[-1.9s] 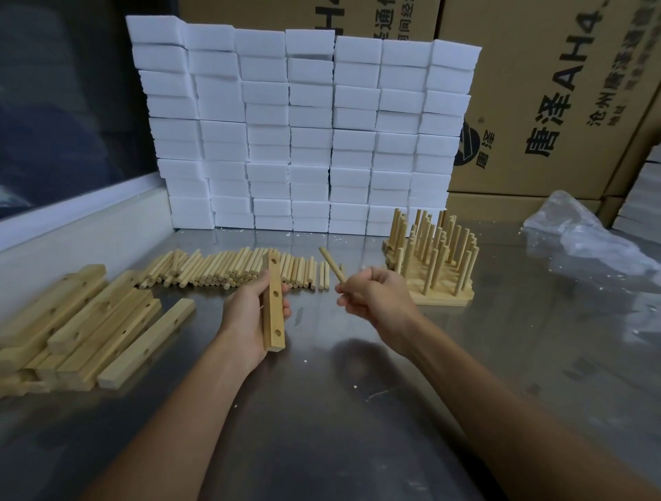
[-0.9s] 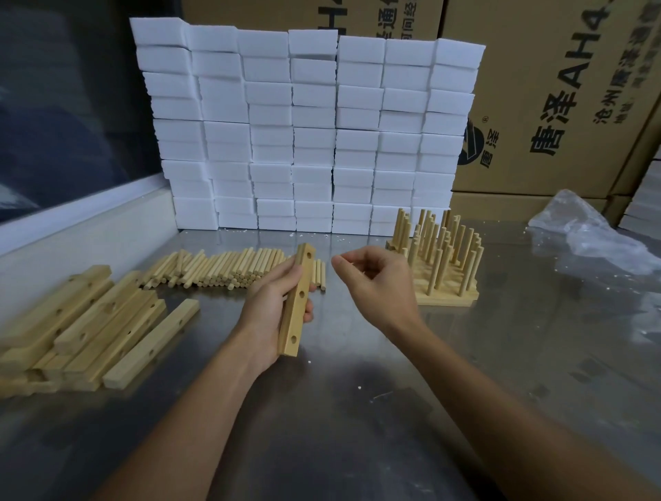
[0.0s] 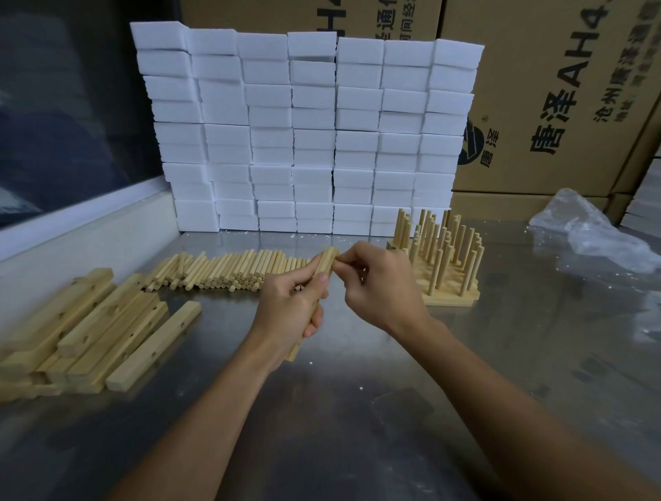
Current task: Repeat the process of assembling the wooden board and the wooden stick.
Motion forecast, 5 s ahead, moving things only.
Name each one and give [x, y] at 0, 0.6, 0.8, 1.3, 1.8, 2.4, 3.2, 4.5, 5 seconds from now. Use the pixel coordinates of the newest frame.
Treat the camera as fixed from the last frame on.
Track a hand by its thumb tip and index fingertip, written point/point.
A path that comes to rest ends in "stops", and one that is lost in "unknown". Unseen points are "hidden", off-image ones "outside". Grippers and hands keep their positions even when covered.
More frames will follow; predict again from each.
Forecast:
wooden bar with holes: [313, 300] [323, 280] [332, 276] [291, 301] [282, 306] [280, 307] [275, 306] [294, 293] [304, 294]
thin wooden dowel: [351, 265] [345, 270] [351, 271] [329, 253] [305, 255] [306, 256] [295, 252] [335, 246] [345, 254]
thin wooden dowel: hidden hidden hidden [371, 282] [371, 282] [354, 300] [352, 282] [318, 288] [325, 287]
left hand: [323, 272]/[331, 249] [325, 276]/[338, 257] [332, 276]/[339, 261] [293, 268]/[294, 255] [278, 277]/[284, 272] [277, 278]/[283, 271] [272, 276]/[282, 277] [299, 264]/[307, 270] [311, 268]/[314, 265]
right hand: [337, 260]/[341, 264] [345, 259]/[344, 277] [351, 261]/[342, 277] [378, 233]/[360, 251] [335, 298]/[359, 290] [359, 305]/[359, 296] [343, 269]/[345, 297] [305, 286]/[309, 283] [319, 286]/[322, 290]

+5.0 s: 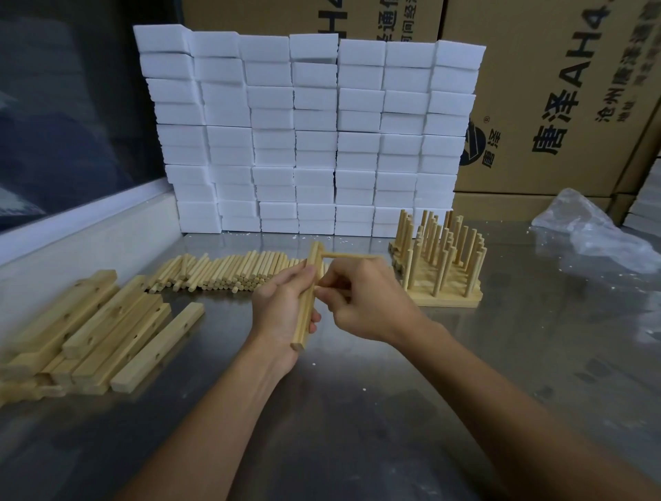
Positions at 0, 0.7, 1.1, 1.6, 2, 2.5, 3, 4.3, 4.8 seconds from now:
wooden bar with holes: [307, 295] [311, 297] [306, 298] [309, 300] [281, 297] [267, 296] [268, 298] [270, 299] [273, 300]
thin wooden dowel: [348, 255] [351, 260] [348, 259] [343, 264] [310, 250] [274, 241] [276, 241] [279, 244] [283, 244]
thin wooden dowel: [328, 288] [324, 292] [320, 291] [322, 293] [315, 275] [280, 259] [281, 259] [287, 262] [290, 263]
thin wooden dowel: hidden hidden hidden hidden hidden hidden hidden [336, 275] [311, 289]
left hand: [313, 269]/[316, 267] [318, 271]/[320, 265] [312, 269]/[312, 264] [314, 273]/[313, 265] [279, 273]/[287, 276] [261, 278]/[275, 274] [263, 277]/[275, 275] [264, 279]/[278, 276] [265, 277]/[279, 278]
right hand: [322, 288]/[325, 291] [323, 281]/[329, 310] [323, 285]/[325, 300] [326, 288]/[328, 304] [340, 238]/[341, 262] [339, 293]/[352, 280] [355, 289]/[363, 282] [334, 275]/[323, 263] [322, 274]/[344, 274]

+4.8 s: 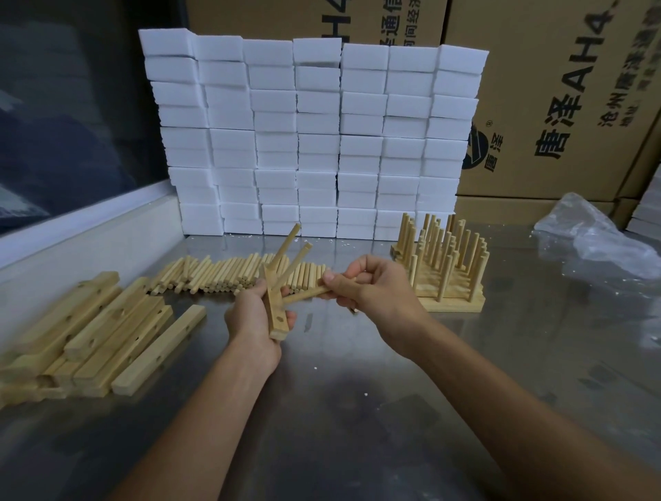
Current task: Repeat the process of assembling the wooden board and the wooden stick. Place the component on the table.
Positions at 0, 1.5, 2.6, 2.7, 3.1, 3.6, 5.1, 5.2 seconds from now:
wooden bar with holes: [275, 303] [290, 304] [294, 301] [294, 301] [307, 298] [314, 294] [435, 311] [435, 310]
thin wooden dowel: [285, 247] [313, 257] [321, 252] [320, 250] [311, 244] [288, 248] [400, 279] [402, 280]
thin wooden dowel: [292, 267] [321, 278] [329, 285] [330, 284] [334, 273] [324, 258] [437, 279] [440, 278]
thin wooden dowel: [313, 292] [305, 326] [309, 333] [309, 333] [336, 296] [362, 258] [470, 281] [473, 280]
left hand: [267, 280]/[281, 281] [287, 282]/[295, 284] [284, 277]/[288, 271] [284, 274]/[287, 268] [293, 279]/[300, 278] [299, 290]/[300, 280] [281, 305]/[287, 293] [277, 303]/[285, 292]
right hand: [324, 277]/[347, 277] [303, 317]/[302, 319] [308, 317]/[309, 325] [308, 316]/[309, 325] [328, 307]/[333, 311] [321, 298]/[313, 266] [417, 309]/[421, 304] [419, 311]/[423, 307]

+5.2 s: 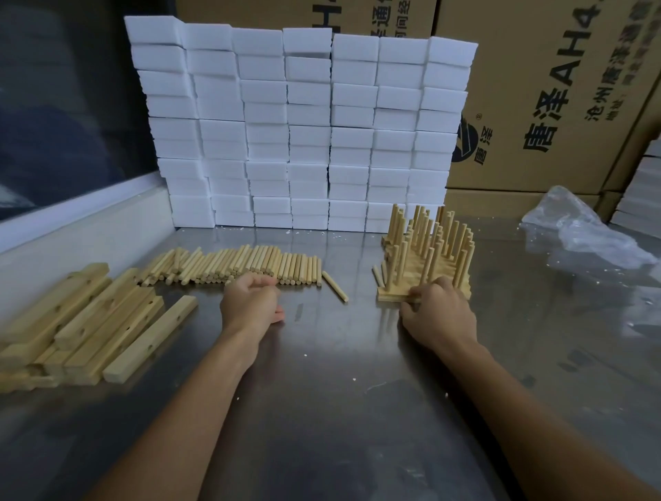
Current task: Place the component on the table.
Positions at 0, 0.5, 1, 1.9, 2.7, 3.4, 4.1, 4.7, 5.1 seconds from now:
wooden bar with holes: [152, 338] [141, 345] [204, 315] [268, 294] [269, 295] [279, 296] [286, 296] [294, 299] [303, 301]
thin wooden dowel: [336, 286] [336, 286] [336, 286] [336, 286] [346, 266] [341, 270] [347, 277] [337, 273] [340, 289]
left hand: [267, 293]/[275, 282] [228, 306]/[206, 291] [246, 310]/[234, 307] [263, 262]/[280, 274] [267, 267]/[280, 281] [276, 266]/[285, 269] [287, 266]/[290, 262] [300, 267]/[305, 260] [312, 273]/[319, 269]
right hand: [407, 300]/[411, 296] [406, 292]/[409, 298] [394, 291]/[396, 297] [318, 305]/[321, 291] [343, 279]/[347, 249] [338, 267]/[335, 264] [347, 270]/[355, 276] [328, 269]/[326, 262] [323, 280]/[325, 280]

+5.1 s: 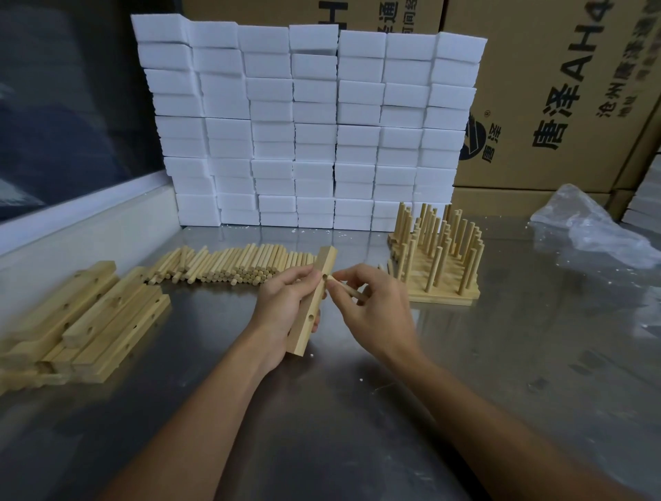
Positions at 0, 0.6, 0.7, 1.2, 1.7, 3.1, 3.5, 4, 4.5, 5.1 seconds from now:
wooden bar with holes: [311, 301] [317, 297] [317, 297] [319, 300] [303, 302] [290, 305] stops
thin wooden dowel: [347, 288] [348, 286] [351, 286] [342, 286] [325, 258] [288, 253] [289, 252] [291, 252] [291, 253] [299, 254]
thin wooden dowel: hidden hidden hidden hidden hidden [361, 264] [351, 254] [348, 258] [377, 259] [349, 281]
left hand: [319, 272]/[326, 268] [324, 269]/[329, 264] [323, 269]/[330, 262] [325, 275]/[334, 271] [303, 275]/[316, 279] [286, 277]/[300, 279] stops
right hand: [330, 279]/[332, 279] [337, 278]/[342, 283] [339, 274]/[341, 289] [340, 278]/[341, 295] [345, 256]/[341, 241] [366, 253]/[366, 263] [364, 279]/[367, 274] [342, 282]/[341, 279] [373, 274]/[360, 256] [336, 274]/[332, 270]

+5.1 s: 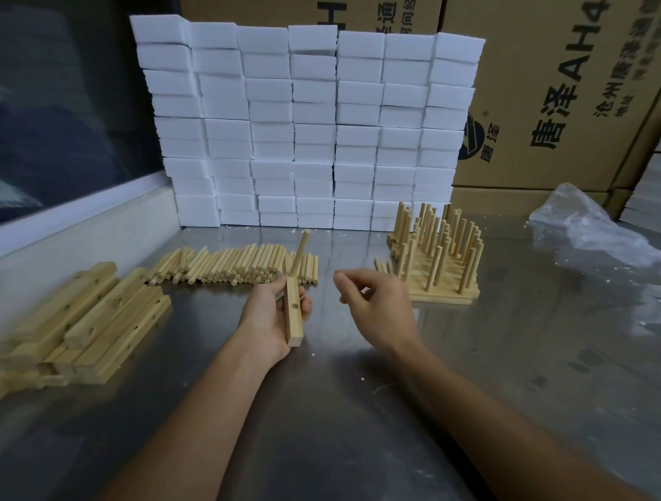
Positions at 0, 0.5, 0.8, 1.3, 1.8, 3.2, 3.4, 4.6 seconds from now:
wooden bar with holes: [293, 308] [301, 308] [301, 308] [300, 299] [308, 304] [311, 320] [315, 320] [308, 316]
thin wooden dowel: [299, 254] [315, 254] [315, 255] [276, 257] [277, 260] hidden hidden hidden
thin wooden dowel: [349, 281] [331, 304] [326, 306] [338, 300] [348, 294] [358, 296] [358, 295] [353, 284]
left hand: [290, 276]/[304, 283] [298, 272]/[315, 281] [298, 272]/[316, 277] [294, 277]/[308, 268] [308, 269]/[319, 266] [324, 277]/[328, 291] [335, 286]/[333, 288] [319, 275]/[333, 267]
right hand: [337, 274]/[333, 270] [312, 302]/[306, 297] [311, 309]/[303, 304] [323, 296]/[320, 296] [331, 285]/[329, 284] [345, 286]/[345, 284] [346, 285]/[345, 284] [343, 278]/[340, 271]

